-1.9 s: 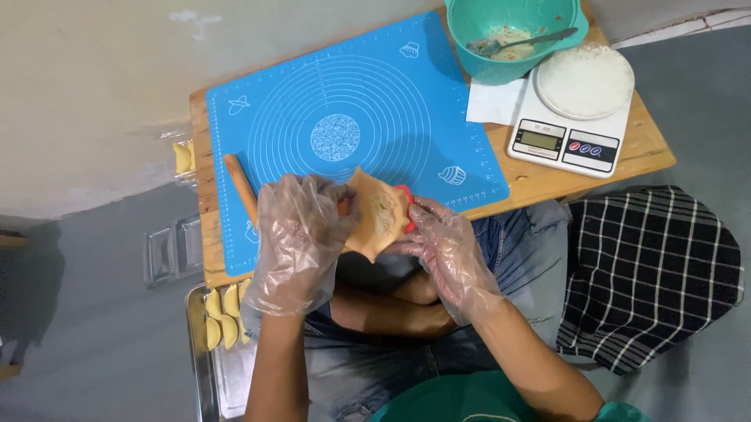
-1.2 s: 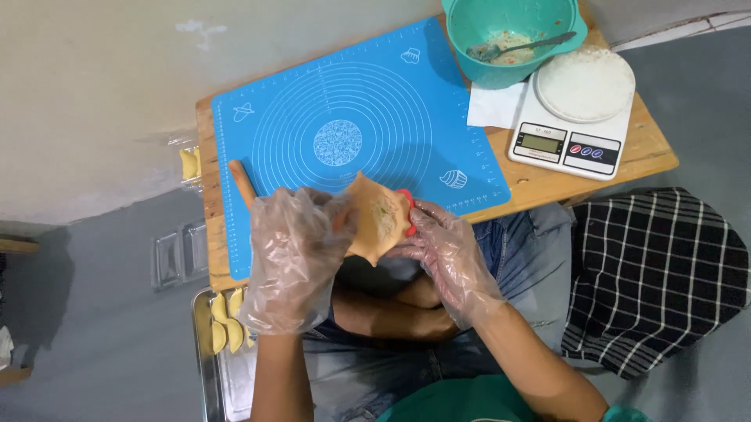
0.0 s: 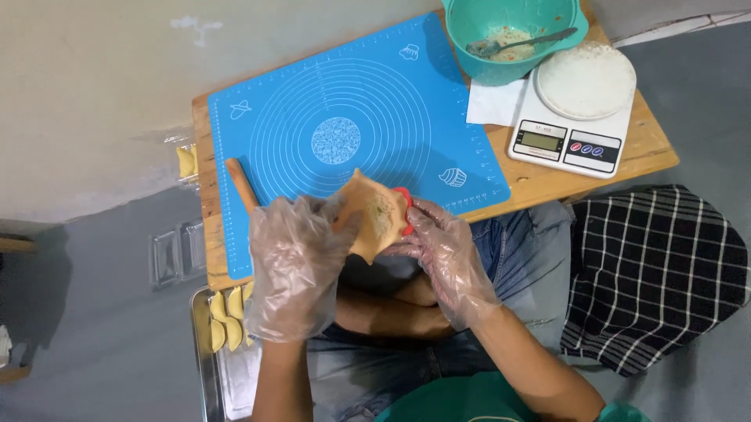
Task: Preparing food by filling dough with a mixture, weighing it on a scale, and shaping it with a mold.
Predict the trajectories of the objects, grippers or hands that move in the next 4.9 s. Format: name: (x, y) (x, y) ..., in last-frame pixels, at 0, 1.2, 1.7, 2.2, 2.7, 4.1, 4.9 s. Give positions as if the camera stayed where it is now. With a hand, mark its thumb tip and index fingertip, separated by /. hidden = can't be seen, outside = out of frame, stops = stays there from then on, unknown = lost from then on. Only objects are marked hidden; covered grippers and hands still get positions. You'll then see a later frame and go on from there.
red dumpling mold: (402, 206) (400, 212) (400, 216) (401, 215) (399, 217) (402, 210) (402, 227)
filled dough dumpling: (374, 216) (371, 220) (371, 224) (370, 217) (362, 218) (405, 202) (400, 206)
left hand: (353, 211)/(339, 205) (369, 202)/(331, 233) (352, 210)/(337, 219) (369, 237)/(365, 239) (381, 260)/(362, 244) (391, 245)/(401, 207) (368, 247)/(375, 227)
right hand: (412, 214)/(398, 205) (410, 216)/(399, 207) (407, 217)/(394, 210) (406, 217)/(395, 208) (409, 221)/(395, 209) (415, 241)/(412, 215) (410, 253)/(420, 213)

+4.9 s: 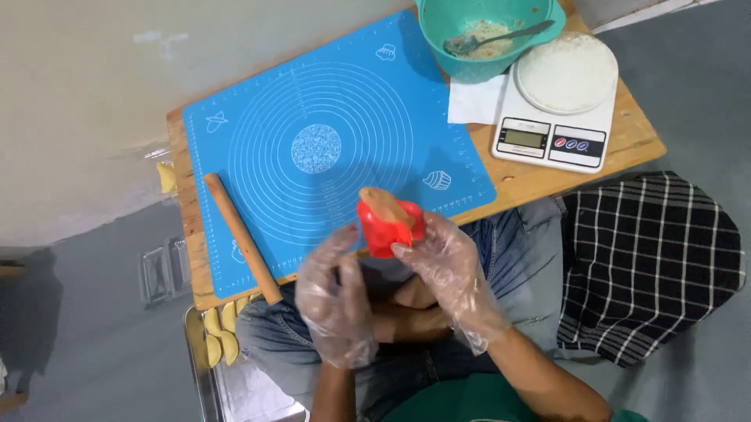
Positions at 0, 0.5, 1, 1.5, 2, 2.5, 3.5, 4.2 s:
red dumpling mold: (388, 230) (369, 260) (374, 254) (374, 256) (374, 260) (372, 256) (365, 239) (371, 237)
filled dough dumpling: (385, 207) (358, 255) (369, 253) (371, 257) (371, 260) (364, 256) (357, 247) (363, 242)
left hand: (353, 255)/(359, 234) (321, 236)/(360, 217) (375, 284)/(356, 230) (353, 273)/(347, 253) (349, 277)/(344, 253) (345, 272)/(333, 240) (332, 245)/(330, 244) (340, 236)/(323, 237)
right hand: (399, 256)/(406, 214) (363, 279)/(372, 237) (393, 277)/(386, 235) (388, 280)/(379, 238) (387, 282)/(377, 242) (389, 277)/(377, 236) (382, 257)/(372, 231) (386, 255)/(382, 220)

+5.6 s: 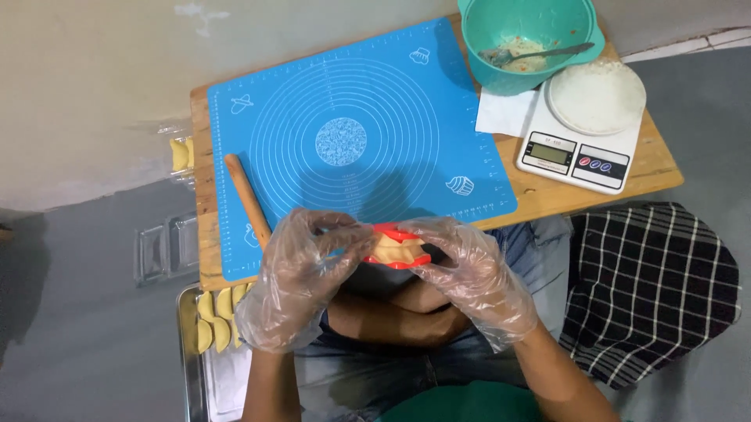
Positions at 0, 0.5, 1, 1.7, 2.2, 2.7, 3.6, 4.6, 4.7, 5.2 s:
red dumpling mold: (397, 246) (393, 244) (397, 243) (402, 239) (404, 240) (385, 243) (385, 233) (388, 240) stops
filled dough dumpling: (394, 247) (386, 245) (392, 243) (392, 243) (408, 242) (395, 245) (389, 234) (393, 233) (393, 237) (394, 243)
left hand: (363, 243)/(364, 234) (366, 267)/(362, 233) (372, 254)/(365, 251) (395, 272)/(398, 221) (387, 263)/(373, 223) (349, 226)/(376, 221) (369, 219)/(367, 205) (371, 213)/(366, 208) (369, 215)/(366, 211) (346, 214)/(375, 225)
right hand: (406, 262)/(404, 231) (413, 265)/(406, 225) (412, 267)/(407, 224) (410, 267)/(404, 216) (420, 263)/(420, 218) (397, 270)/(403, 223) (400, 249)/(403, 230) (419, 236)/(419, 224) (430, 230)/(425, 212) (418, 242)/(431, 240)

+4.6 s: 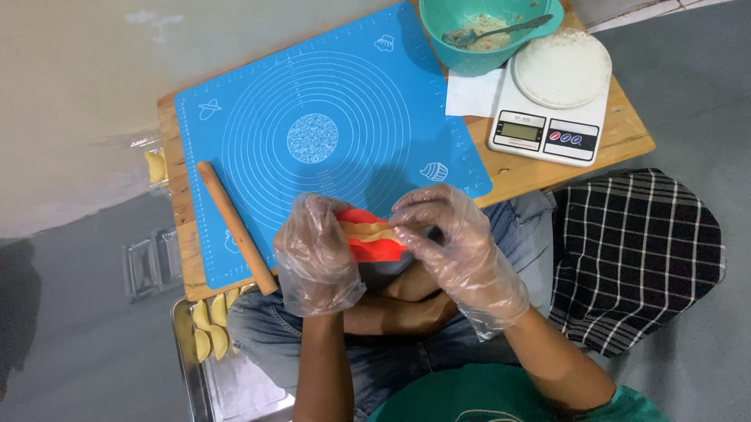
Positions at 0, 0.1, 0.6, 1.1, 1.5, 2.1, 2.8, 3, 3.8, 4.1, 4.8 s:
filled dough dumpling: (371, 232) (373, 236) (372, 242) (370, 244) (369, 250) (371, 242) (375, 238) (377, 238) (376, 238) (374, 240) (367, 222)
left hand: (349, 214)/(345, 209) (346, 216)/(344, 212) (320, 218)/(354, 225) (326, 225)/(358, 221) (344, 236)/(361, 224) (364, 215)/(350, 220) (331, 238)/(350, 213) (364, 238)/(351, 215) (315, 215)/(353, 202) (305, 213)/(359, 199) (402, 252)/(379, 217)
right hand: (396, 233)/(394, 221) (406, 226)/(401, 208) (395, 239)/(407, 236) (411, 231)/(415, 229) (398, 244)/(410, 243) (382, 268)/(394, 224) (382, 262)/(387, 218) (381, 267)/(387, 219) (383, 260)/(395, 217) (384, 259)/(394, 224) (394, 268)/(407, 194)

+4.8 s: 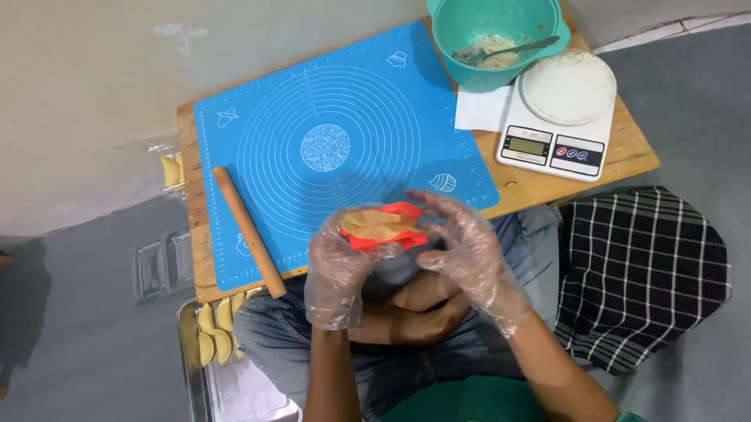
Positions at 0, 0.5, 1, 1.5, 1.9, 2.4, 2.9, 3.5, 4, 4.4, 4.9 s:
red dumpling mold: (385, 230) (384, 236) (375, 239) (358, 202) (376, 193) (371, 181) (378, 183) stops
strip of excess dough: hidden hidden (408, 239) (431, 239) (494, 235) (631, 287) (648, 305) (671, 329) (600, 299) hidden hidden
black checkered cloth: (642, 273) (642, 273) (642, 273) (642, 273) (642, 273) (642, 273) (642, 273) (685, 245) outside outside (709, 239)
left hand: (410, 254)/(388, 219) (402, 246)/(387, 222) (388, 259)/(371, 228) (326, 193)/(348, 190) (377, 177)/(361, 185) (355, 164)/(331, 174) (552, 334)/(547, 319) (555, 328)/(554, 324) (686, 274)/(681, 278) (703, 289)/(697, 284) (682, 298)/(671, 298)
right hand: (402, 270)/(416, 199) (398, 243)/(390, 212) (413, 238)/(398, 217) (438, 241)/(450, 232) (501, 218)/(489, 207) (651, 287)/(648, 269) (664, 306)/(663, 290) (665, 323)/(677, 312) (600, 298)/(597, 295) (612, 296)/(612, 306) (619, 329)/(611, 334)

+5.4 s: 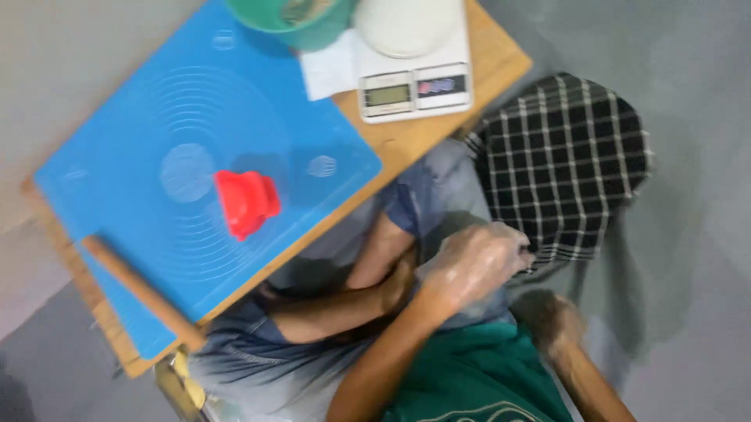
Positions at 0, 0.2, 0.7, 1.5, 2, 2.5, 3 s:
red dumpling mold: (246, 202) (246, 202) (217, 208) (227, 206) (224, 212) (212, 209) (209, 210)
filled dough dumpling: hidden hidden hidden hidden (206, 217) (191, 210) (198, 218)
left hand: (518, 257)/(511, 247) (346, 212)/(325, 202) (230, 200)/(211, 193) (203, 213)/(202, 198) (163, 223)/(179, 205) (218, 210)/(184, 201) (180, 227)/(195, 209)
right hand: (543, 290)/(546, 289) (556, 281)/(560, 274) (252, 213)/(263, 200) (237, 212)/(237, 207) (249, 207)/(245, 202) (225, 223)/(229, 218) (233, 213)/(242, 201)

